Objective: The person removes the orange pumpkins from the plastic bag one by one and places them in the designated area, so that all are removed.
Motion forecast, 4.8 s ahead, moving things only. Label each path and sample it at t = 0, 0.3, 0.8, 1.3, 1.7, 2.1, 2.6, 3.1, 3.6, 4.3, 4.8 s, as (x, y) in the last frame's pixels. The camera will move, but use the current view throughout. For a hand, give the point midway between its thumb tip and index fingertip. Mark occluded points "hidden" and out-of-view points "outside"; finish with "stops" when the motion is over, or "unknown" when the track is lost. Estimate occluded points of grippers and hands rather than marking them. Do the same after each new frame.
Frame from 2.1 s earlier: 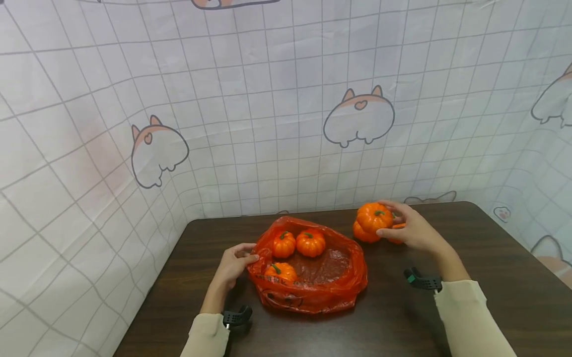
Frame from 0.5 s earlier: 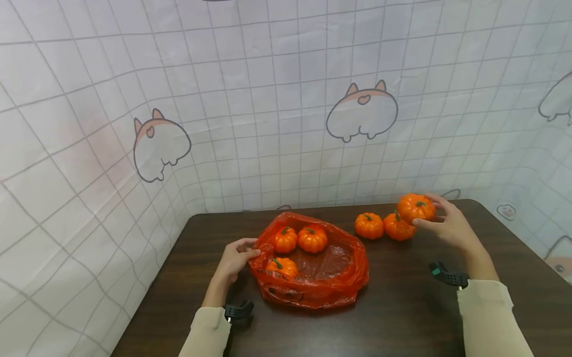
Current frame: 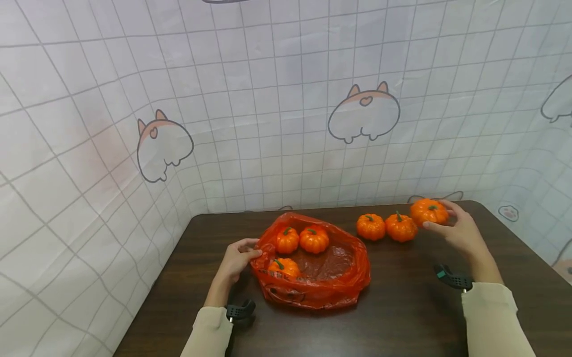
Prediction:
small orange pumpkin: (430, 213) (435, 218) (438, 226) (436, 231) stops
right hand: (425, 209) (432, 213) (434, 221) (432, 225) (433, 225) (432, 225) (433, 224) (438, 217) (412, 201) (359, 206) (321, 231)

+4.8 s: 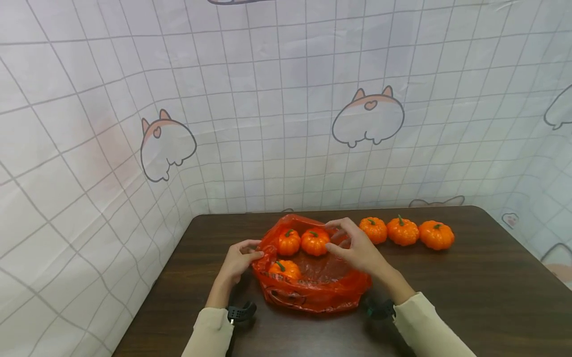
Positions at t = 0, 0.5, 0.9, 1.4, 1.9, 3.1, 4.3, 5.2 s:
small orange pumpkin: (284, 272) (284, 272) (284, 272) (284, 272) (284, 272) (290, 268) (319, 236) (335, 229)
right hand: (323, 234) (306, 248) (296, 254) (294, 261) (291, 265) (294, 262) (325, 230) (338, 226)

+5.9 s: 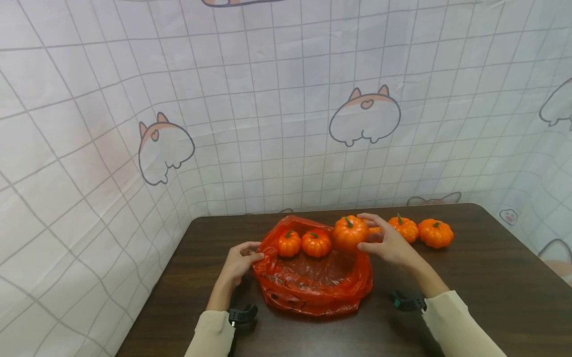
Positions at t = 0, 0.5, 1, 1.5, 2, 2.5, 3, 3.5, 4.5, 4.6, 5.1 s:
small orange pumpkin: (350, 232) (369, 232) (378, 237) (380, 242) (382, 247) stops
right hand: (354, 228) (372, 230) (380, 232) (381, 237) (383, 242) (384, 245) stops

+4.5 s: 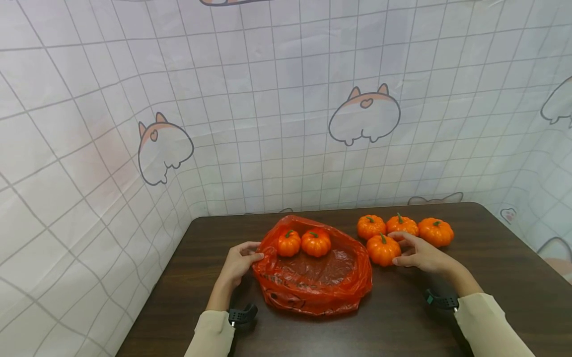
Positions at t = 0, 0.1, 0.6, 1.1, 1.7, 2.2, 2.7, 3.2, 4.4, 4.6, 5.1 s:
right hand: (384, 245) (385, 245) (388, 243) (381, 228) (344, 240) (325, 244) (315, 236) (315, 238) (316, 250) stops

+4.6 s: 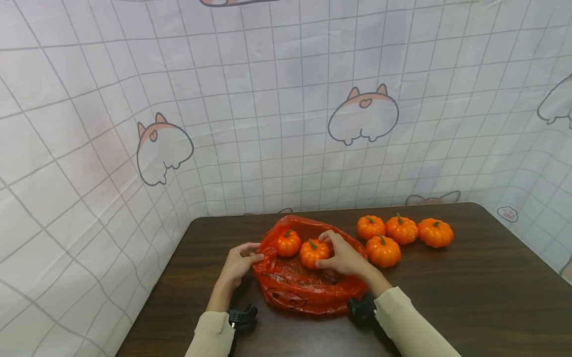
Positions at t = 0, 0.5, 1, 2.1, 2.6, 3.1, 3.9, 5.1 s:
small orange pumpkin: (315, 254) (315, 253) (315, 248) (324, 239) (332, 233) (342, 225) (361, 219) (409, 232)
right hand: (315, 248) (314, 247) (315, 243) (324, 234) (333, 229) (342, 222) (360, 215) (405, 227)

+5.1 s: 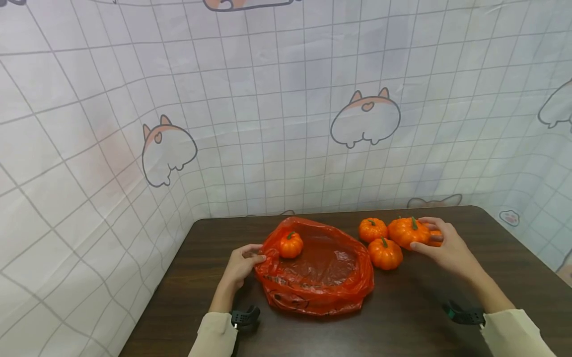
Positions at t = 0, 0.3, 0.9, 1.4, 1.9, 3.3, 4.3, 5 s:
small orange pumpkin: (411, 234) (419, 240) (423, 250) (421, 254) stops
right hand: (407, 229) (414, 235) (418, 245) (415, 249) (415, 249) (407, 233) (308, 242) (293, 240)

